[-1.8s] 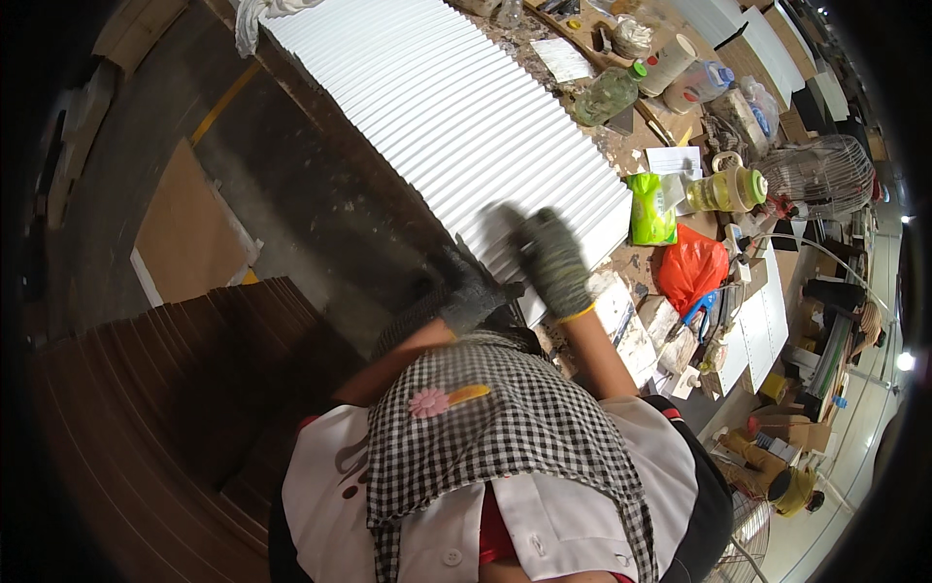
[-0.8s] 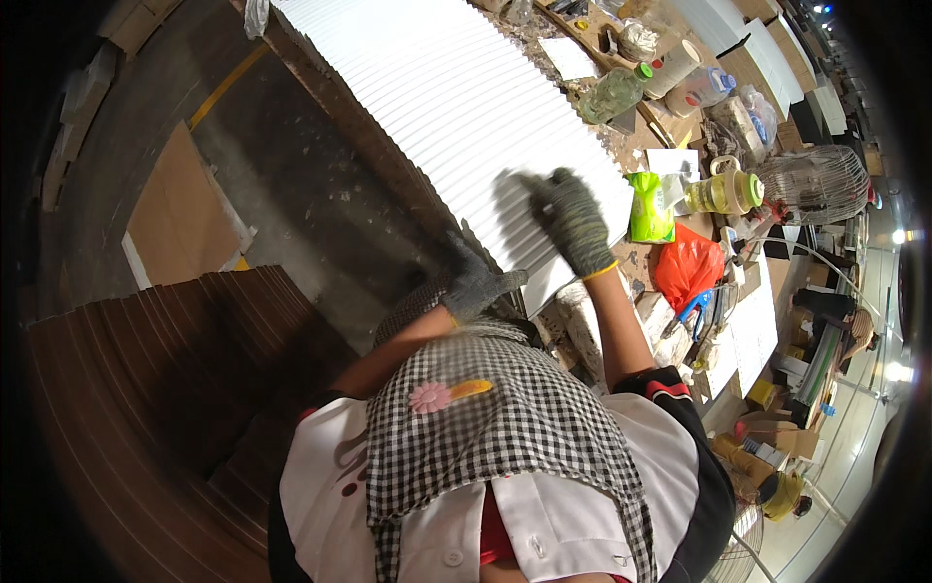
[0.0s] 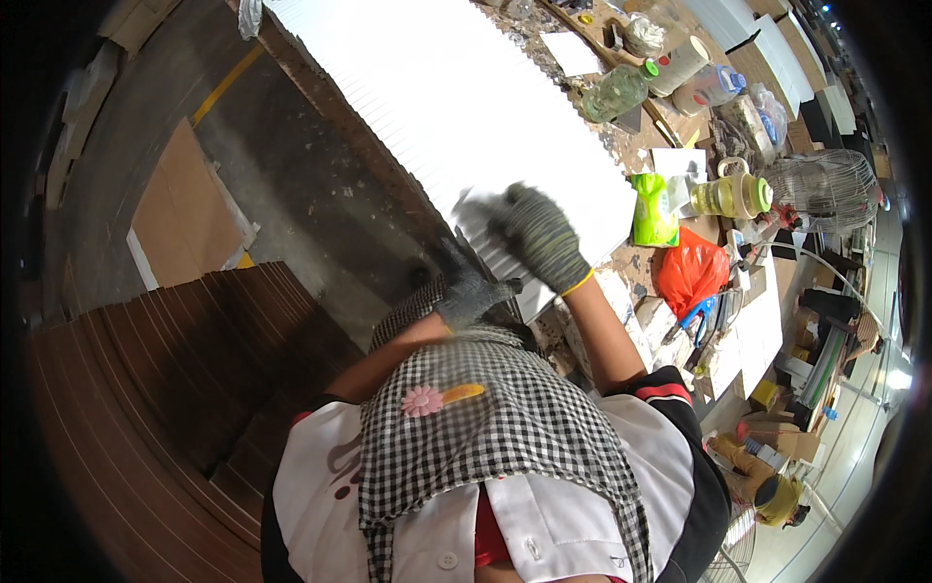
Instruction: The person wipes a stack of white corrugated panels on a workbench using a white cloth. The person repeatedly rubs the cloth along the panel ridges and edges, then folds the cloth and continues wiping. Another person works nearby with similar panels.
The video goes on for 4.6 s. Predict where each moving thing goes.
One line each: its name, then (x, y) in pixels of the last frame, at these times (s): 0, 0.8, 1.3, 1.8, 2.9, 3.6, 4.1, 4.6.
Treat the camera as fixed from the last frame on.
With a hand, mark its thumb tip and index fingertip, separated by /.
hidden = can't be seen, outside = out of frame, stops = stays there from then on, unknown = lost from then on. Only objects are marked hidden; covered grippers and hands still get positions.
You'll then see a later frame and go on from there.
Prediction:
small folded white cloth: (481, 204) (530, 151) (606, 111) (599, 120) (615, 141) (536, 218) (579, 174) (619, 167)
left hand: (524, 295)/(462, 233) (515, 284)/(452, 249) (513, 282)/(472, 255) (510, 294)/(486, 282) (523, 285)/(503, 290) (516, 289)/(490, 284) (512, 290)/(468, 271) (501, 282)/(474, 275)
right hand: (505, 222)/(490, 201) (536, 169)/(534, 154) (609, 125)/(616, 112) (609, 136)/(600, 126) (611, 153)/(614, 140) (538, 236)/(543, 233) (578, 180)/(571, 188) (612, 175)/(609, 175)

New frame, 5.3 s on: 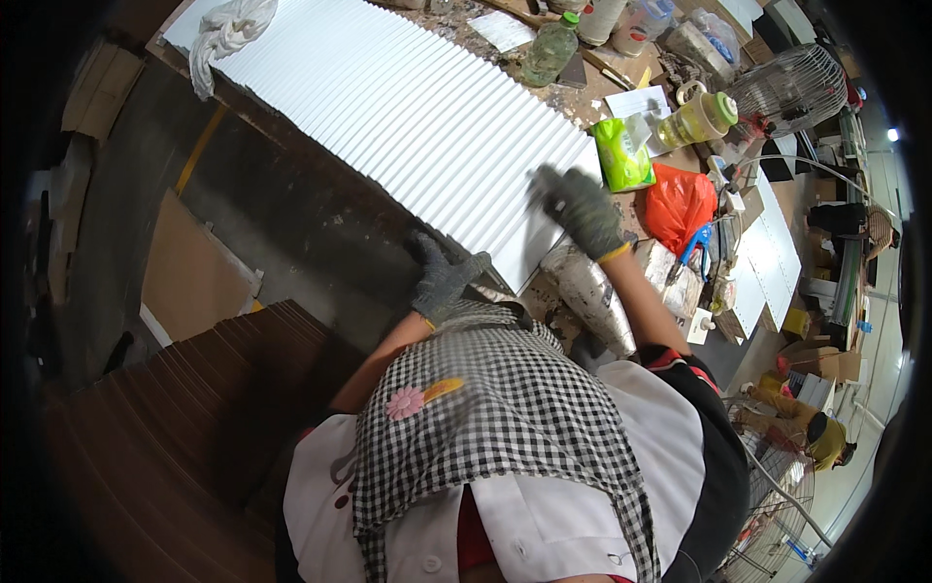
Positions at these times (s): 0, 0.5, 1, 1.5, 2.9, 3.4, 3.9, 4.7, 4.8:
small folded white cloth: (542, 178) (483, 254) (505, 227) (560, 152) (576, 140) (595, 131) (563, 132) (525, 219) (577, 156)
left hand: (482, 261)/(434, 238) (515, 283)/(504, 258) (524, 269)/(502, 270) (519, 274)/(507, 295) (513, 294)/(502, 286) (489, 293)/(498, 281) (489, 294)/(494, 280) (504, 293)/(512, 278) (503, 293)/(510, 279)
right hand: (544, 194)/(547, 181) (500, 277)/(491, 238) (532, 240)/(508, 226) (580, 175)/(553, 160) (588, 164)/(566, 142) (603, 153)/(595, 130) (563, 140)/(573, 149) (548, 232)/(522, 217) (583, 184)/(568, 160)

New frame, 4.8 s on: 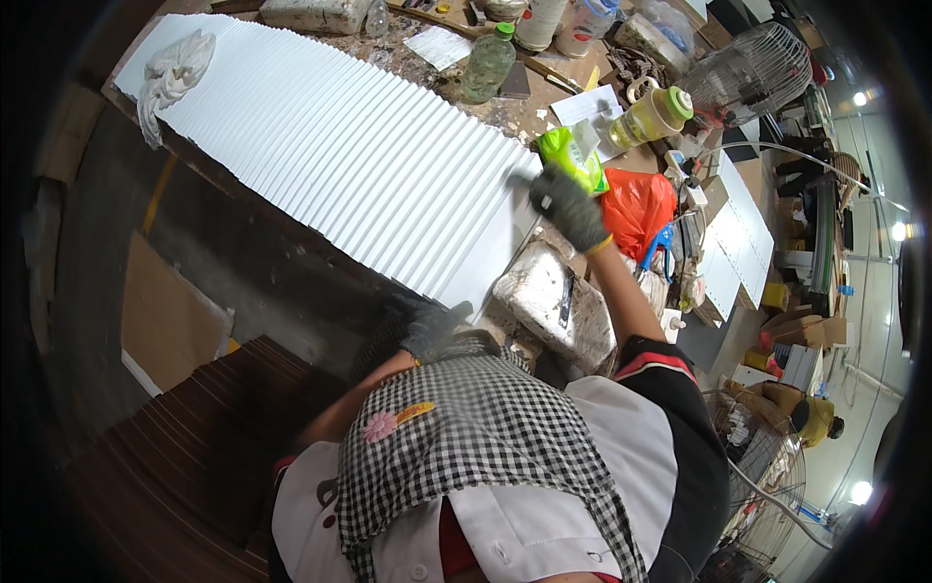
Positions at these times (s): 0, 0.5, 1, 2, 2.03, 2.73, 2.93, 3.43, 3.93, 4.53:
small folded white cloth: (521, 175) (444, 299) (452, 272) (431, 284) (431, 266) (413, 263) (380, 294) (397, 248) (361, 292) (396, 234)
left hand: (461, 319)/(468, 303) (476, 323)/(463, 310) (459, 301)/(460, 283) (470, 291)/(469, 284) (470, 294)/(469, 288) (477, 295)/(478, 296) (476, 295)/(477, 296) (478, 295)/(478, 298) stops
right hand: (531, 203)/(512, 180) (466, 309)/(458, 271) (457, 301)/(462, 261) (423, 299)/(428, 272) (424, 284)/(434, 260) (411, 282)/(412, 249) (393, 310)/(388, 277) (397, 292)/(395, 253) (381, 316)/(365, 285) (413, 267)/(401, 247)

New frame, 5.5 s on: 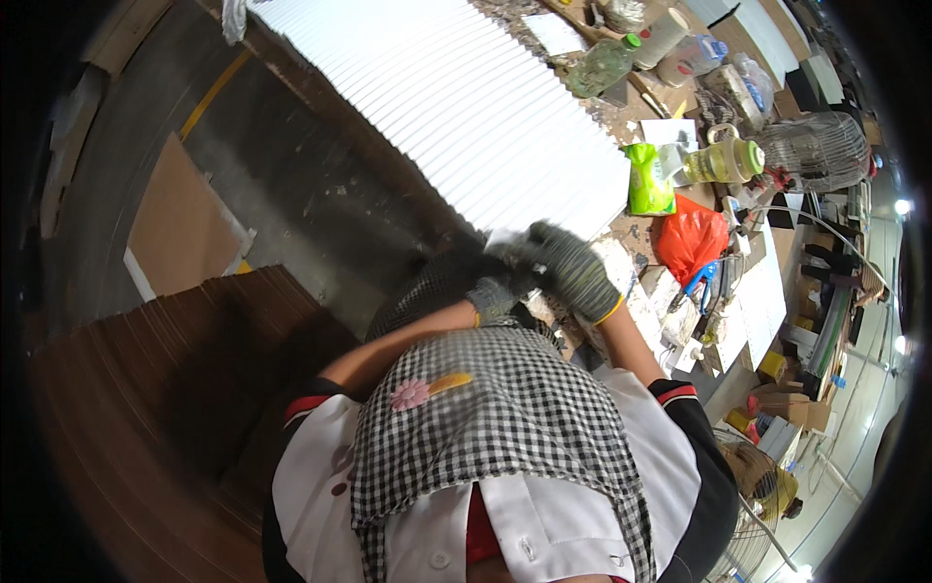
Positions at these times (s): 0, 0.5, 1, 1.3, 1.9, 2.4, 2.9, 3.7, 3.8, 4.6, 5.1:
small folded white cloth: (504, 240) (567, 175) (605, 121) (556, 145) (599, 120) (605, 109) (577, 74) (407, 249) (426, 226) (446, 155) (393, 178)
left hand: (544, 283)/(531, 274) (525, 300)/(527, 283) (529, 296)/(525, 285) (532, 284)/(519, 294) (531, 284)/(514, 301) (531, 282)/(521, 295) (537, 280)/(518, 294) (536, 284)/(524, 290) (536, 283)/(525, 289) (529, 267)/(538, 270) (542, 289)/(532, 299)
right hand: (536, 267)/(510, 244) (571, 202)/(564, 174) (607, 131)/(600, 127) (570, 158)/(559, 146) (596, 134)/(589, 134) (596, 121)/(593, 114) (578, 91)/(577, 79) (437, 259)/(424, 219) (448, 246)/(442, 204) (447, 185)/(458, 146) (408, 198)/(399, 163)

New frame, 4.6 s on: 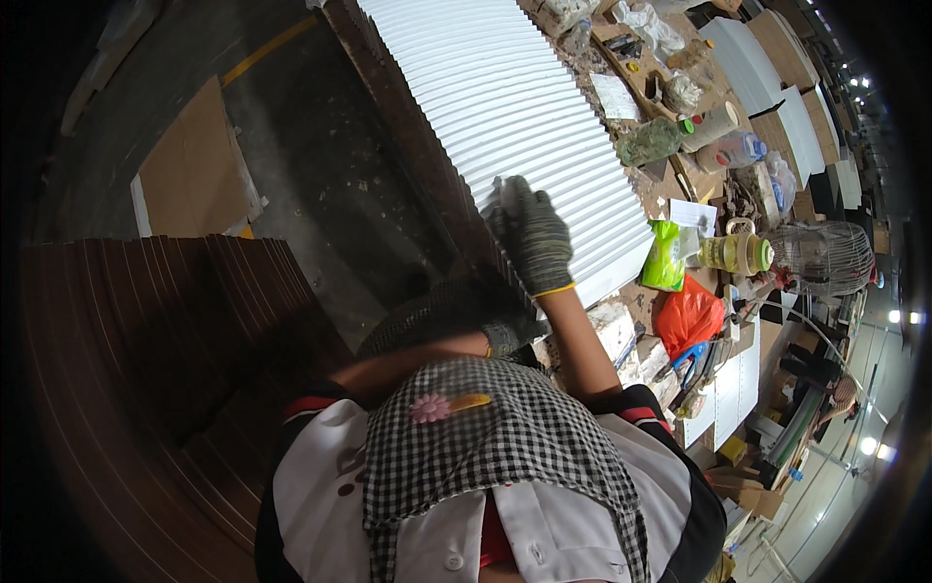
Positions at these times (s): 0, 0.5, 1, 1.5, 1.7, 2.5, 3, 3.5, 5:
small folded white cloth: (501, 189) (444, 196) (455, 186) (462, 150) (575, 114) (601, 110) (572, 96) (395, 163) (506, 71)
left hand: (538, 311)/(544, 316) (545, 335)/(532, 342) (535, 333)/(523, 325) (546, 330)/(519, 329) (545, 333)/(518, 336) (539, 331)/(516, 337) (537, 327)/(518, 342) (535, 331)/(515, 345) (542, 333)/(516, 340)
right hand: (495, 219)/(514, 185) (454, 220)/(453, 184) (470, 219)/(464, 192) (496, 172)/(478, 156) (557, 133)/(551, 117) (593, 124)/(591, 111) (589, 113)/(582, 95) (420, 171)/(416, 159) (514, 89)/(506, 77)

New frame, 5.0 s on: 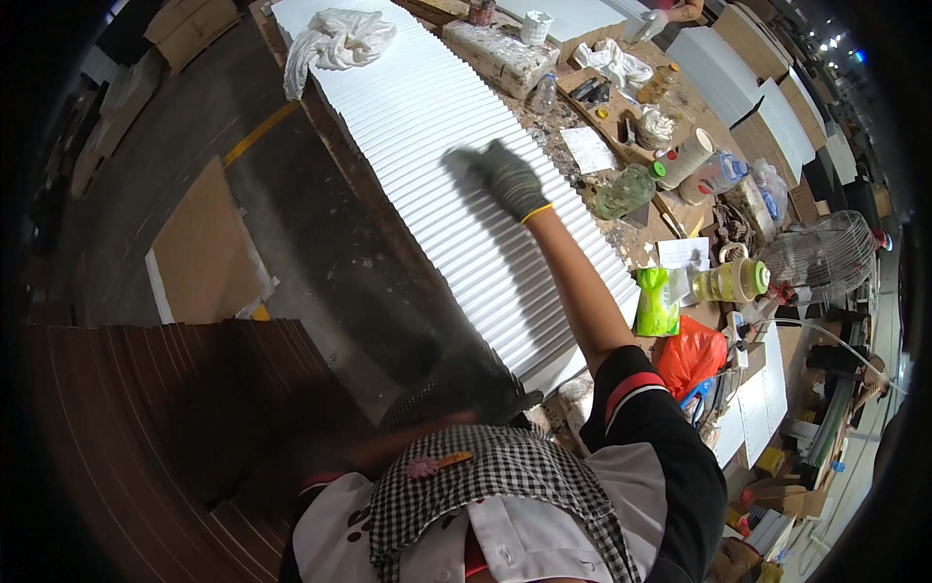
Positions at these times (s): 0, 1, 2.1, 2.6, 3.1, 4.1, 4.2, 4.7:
small folded white cloth: (473, 150) (560, 107) (589, 178) (597, 194) (466, 318) (487, 301) (445, 315) (487, 262)
left hand: (540, 398)/(517, 405) (539, 398)/(520, 403) (538, 397)/(518, 405) (535, 398)/(518, 402) (519, 402)/(523, 391) (529, 388)/(532, 382) (534, 385)/(538, 384) (535, 395)/(515, 398)
right hand: (482, 168)/(474, 156) (558, 124)/(562, 115) (582, 193)/(581, 186) (596, 204)/(594, 192) (475, 333)/(486, 343) (494, 316)/(496, 297) (466, 337)/(458, 311) (513, 271)/(503, 247)

